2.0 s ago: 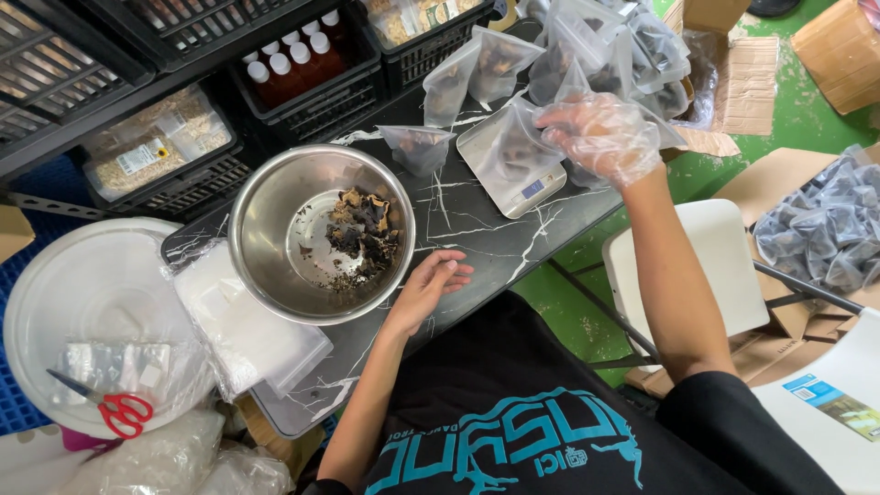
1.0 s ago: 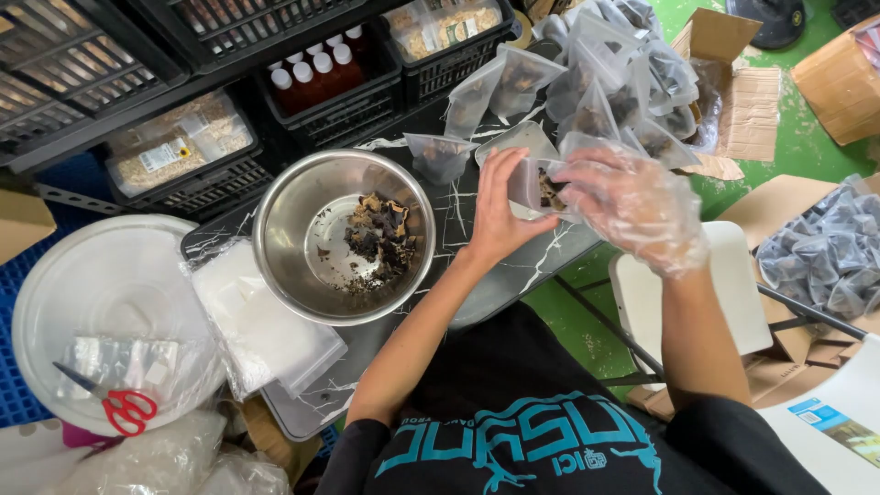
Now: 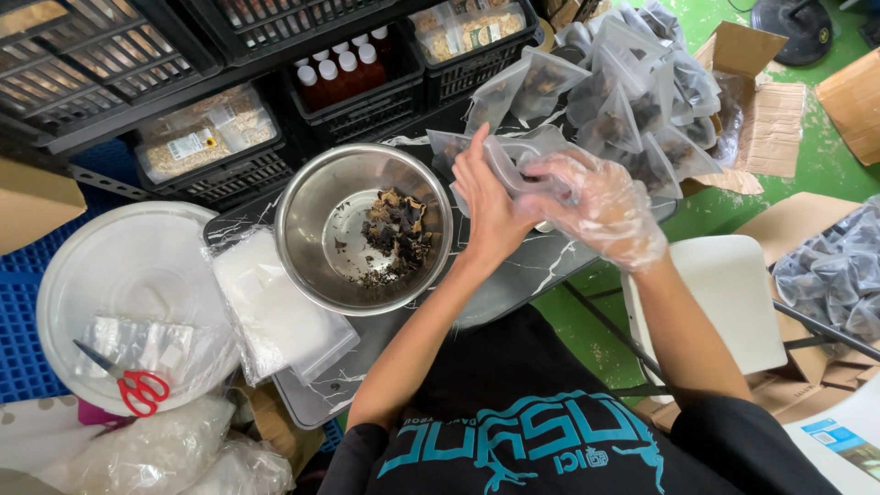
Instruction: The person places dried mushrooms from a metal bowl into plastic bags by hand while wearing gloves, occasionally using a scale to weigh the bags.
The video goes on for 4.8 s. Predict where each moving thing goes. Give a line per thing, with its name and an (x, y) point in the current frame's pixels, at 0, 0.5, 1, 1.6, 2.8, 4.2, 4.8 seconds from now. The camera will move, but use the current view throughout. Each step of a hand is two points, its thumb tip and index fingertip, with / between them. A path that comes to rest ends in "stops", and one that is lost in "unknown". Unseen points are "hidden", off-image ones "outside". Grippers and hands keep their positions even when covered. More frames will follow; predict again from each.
frosted zip pouch filled with dried mushrooms: (506, 172) (516, 218) (521, 217) (522, 232) (529, 239) (427, 213) (423, 225)
clump of tan and black dried mushrooms: hidden hidden hidden hidden hidden (454, 163) (462, 195)
left hand: (566, 206)/(487, 127) (533, 189)/(530, 186) (551, 222)/(521, 169) (539, 259)/(511, 179) (550, 263)/(543, 185) (472, 237)/(393, 182) (455, 238)/(365, 198)
right hand: (520, 213)/(524, 173) (546, 187)/(555, 197) (545, 170)/(551, 184) (554, 194)/(534, 180) (558, 235)/(536, 200) (448, 190)/(451, 144) (469, 218)/(459, 151)

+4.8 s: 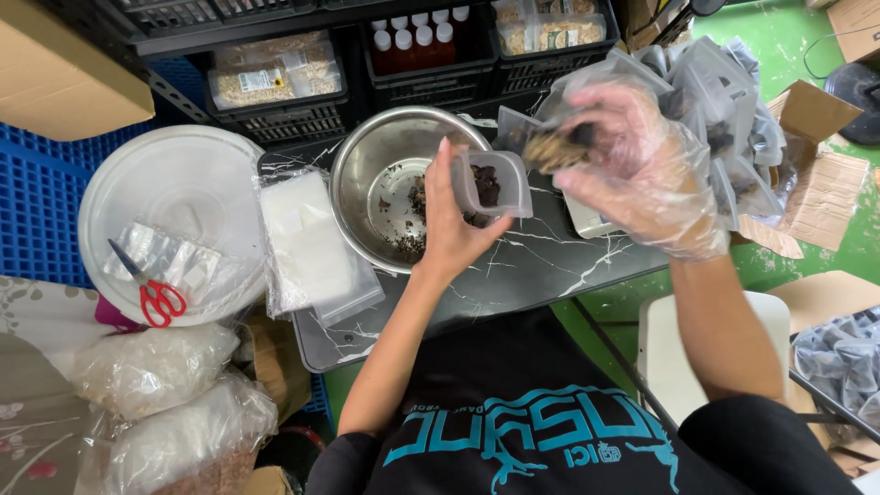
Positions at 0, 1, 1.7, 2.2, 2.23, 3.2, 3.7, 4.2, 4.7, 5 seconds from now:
frosted zip pouch filled with dried mushrooms: (488, 186) (496, 180) (502, 195) (502, 204) (503, 204) (504, 212) (496, 209) (487, 213) (494, 218) (500, 216)
clump of tan and black dried mushrooms: (557, 147) (535, 174) hidden hidden hidden hidden hidden hidden hidden hidden
left hand: (512, 208)/(443, 144) (528, 207)/(487, 131) (513, 173)/(502, 161) (533, 161)/(511, 182) (534, 161)/(512, 181) (512, 154)/(506, 158) (507, 157)/(503, 155) (504, 171)/(499, 166) (501, 183)/(500, 177) (496, 187)/(498, 180)
right hand: (555, 174)/(569, 100) (526, 193)/(514, 186) (530, 156)/(513, 161) (521, 178)/(545, 185) (522, 177)/(545, 185) (522, 161)/(536, 157) (521, 159)/(510, 152) (502, 172)/(506, 164) (513, 172)/(508, 178) (512, 172)/(512, 172)

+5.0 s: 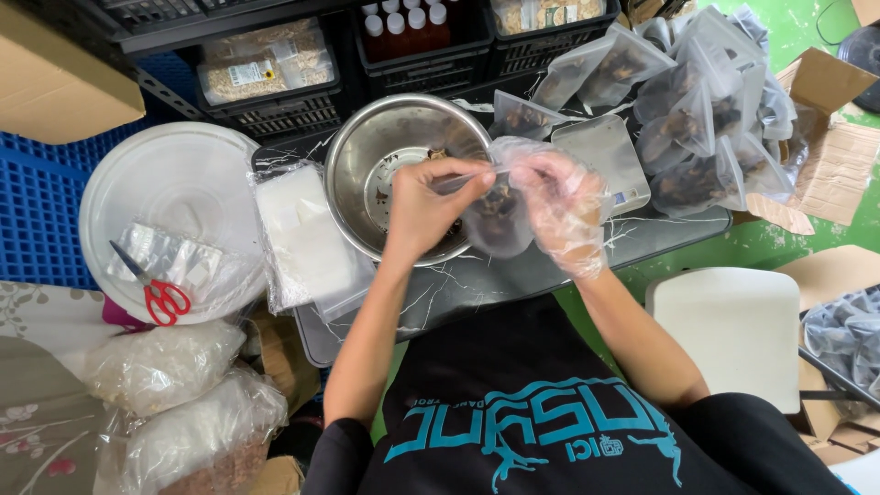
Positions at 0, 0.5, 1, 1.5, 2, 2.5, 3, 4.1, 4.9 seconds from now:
frosted zip pouch filled with dried mushrooms: (498, 209) (516, 228) (519, 267) (532, 259) (501, 239) (505, 222) (516, 167) (537, 204) (589, 202)
left hand: (492, 179)/(494, 171) (499, 184)/(500, 176) (495, 201)/(480, 218) (492, 212)/(480, 224) (506, 195)/(506, 194) (511, 164)/(512, 173) (571, 235)/(569, 240) (547, 188)/(538, 179) (605, 178)/(599, 159)
right hand: (508, 163)/(509, 163) (490, 176)/(494, 171) (504, 189)/(498, 202) (527, 185)/(526, 197) (524, 188)/(530, 189) (556, 179)/(564, 195) (559, 176)/(552, 186) (539, 211)/(552, 188) (638, 159)/(631, 168)

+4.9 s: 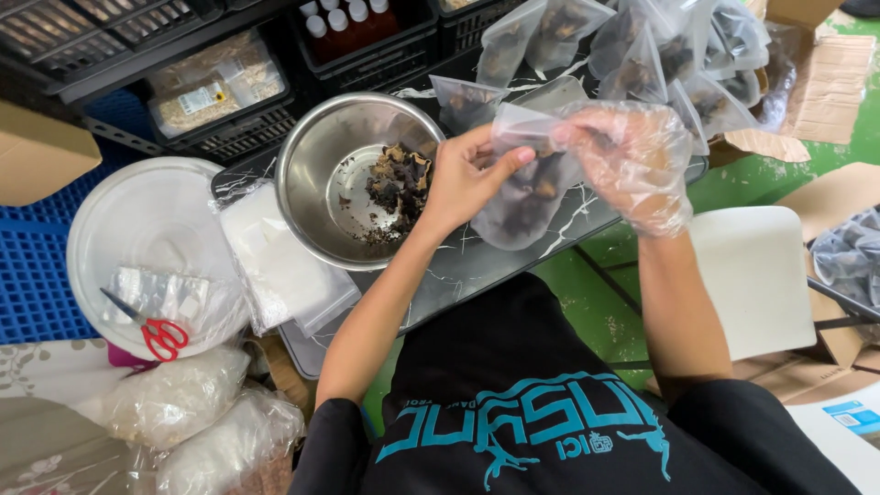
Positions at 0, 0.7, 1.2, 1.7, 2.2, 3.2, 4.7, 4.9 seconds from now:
frosted zip pouch filled with dried mushrooms: (525, 179) (591, 107) (608, 89) (608, 89) (551, 111) (476, 129) (457, 138) (457, 138)
frosted zip pouch: (323, 298) (323, 298) (323, 298) (323, 298) (323, 298) (323, 322) (382, 225) (361, 236)
left hand: (538, 152)/(530, 132) (398, 135)/(403, 126) (529, 160)/(534, 153) (500, 160)/(507, 154) (357, 184)/(362, 172) (358, 353)/(330, 288) (386, 278)/(387, 270) (381, 278)/(380, 277)
right hand: (567, 126)/(562, 137) (628, 75)/(626, 75) (686, 64)/(680, 64) (684, 44)/(677, 47) (560, 123)/(570, 100) (505, 144)/(515, 121) (400, 182)/(421, 177) (394, 199)/(411, 150)

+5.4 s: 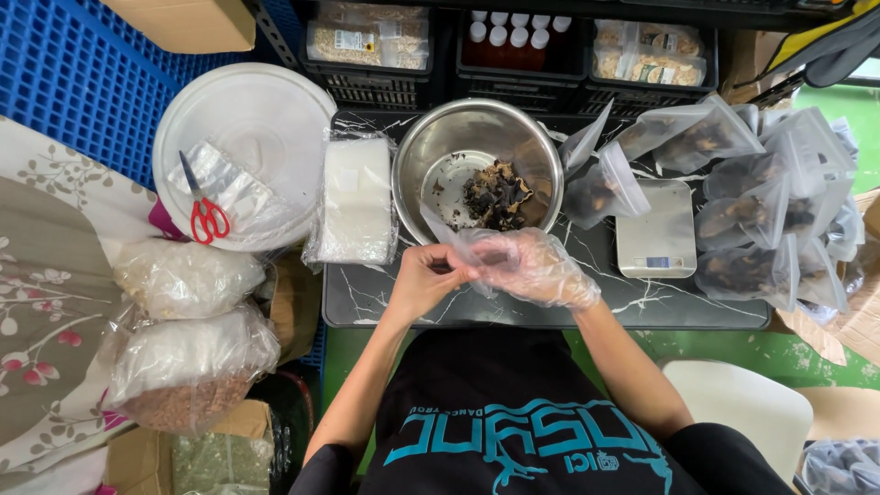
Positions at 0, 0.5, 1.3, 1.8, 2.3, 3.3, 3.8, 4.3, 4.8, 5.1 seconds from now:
frosted zip pouch: (461, 245) (458, 211) (476, 153) (487, 159) (479, 170) (464, 178) (433, 202) (424, 183) (406, 213) (428, 193)
small handful of dried mushrooms: hidden hidden hidden hidden hidden hidden hidden hidden (479, 180) (465, 169)
left hand: (487, 270)/(471, 274) (475, 250)/(471, 256) (482, 221)/(483, 214) (456, 166)/(443, 145) (423, 148)/(422, 149) (366, 143)/(366, 133) (361, 124)/(342, 93) (459, 208)/(426, 141) (434, 239)/(394, 174) (456, 222)/(419, 156)
right hand: (475, 279)/(462, 258) (475, 244)/(500, 256) (514, 197)/(508, 207) (524, 207)/(518, 170) (507, 213)/(513, 187) (493, 206)/(471, 186) (469, 237)/(478, 228) (481, 161)/(472, 149) (471, 191)/(472, 171) (465, 187)/(468, 149)

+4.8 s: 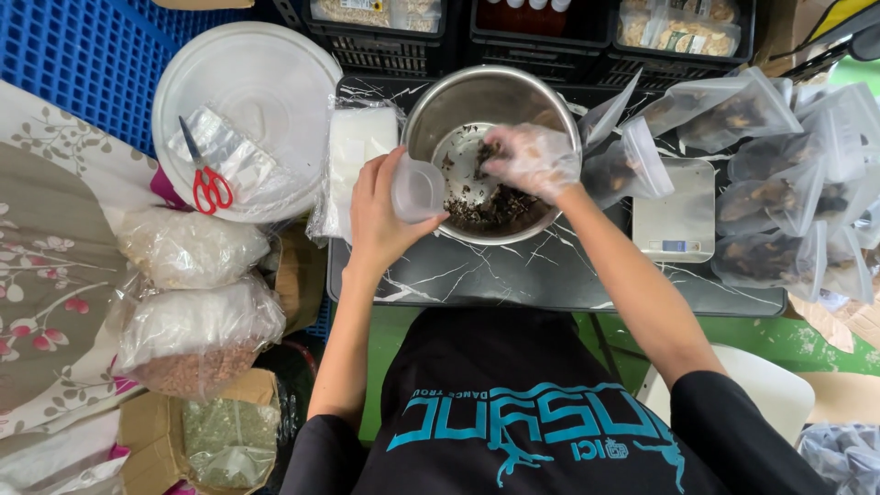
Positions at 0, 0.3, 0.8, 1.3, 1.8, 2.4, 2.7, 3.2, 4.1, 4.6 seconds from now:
frosted zip pouch: (415, 190) (439, 169) (445, 167) (407, 159) (418, 198) (421, 171) (433, 179) (437, 186) stops
small handful of dried mushrooms: (492, 154) (480, 143) (459, 171) (412, 179) (433, 247) hidden hidden hidden hidden hidden
large handful of dried mushrooms: hidden hidden hidden hidden (502, 145) (538, 136) (560, 120) (558, 132) (523, 158) (533, 150)
left hand: (444, 217)/(402, 147) (467, 199)/(430, 128) (489, 200)/(449, 122) (442, 205)/(392, 91) (357, 165)/(440, 119) (441, 191)/(400, 88) (450, 190)/(400, 116) (449, 193)/(404, 123) (451, 197)/(414, 124) (450, 197)/(412, 124)
right hand: (483, 166)/(484, 144) (480, 163)/(484, 120) (476, 170)/(486, 166) (485, 174)/(471, 158) (497, 159)/(494, 129) (522, 149)/(527, 120) (553, 128)/(559, 108) (577, 111)/(570, 110) (535, 138)/(533, 126) (541, 126)/(531, 114)

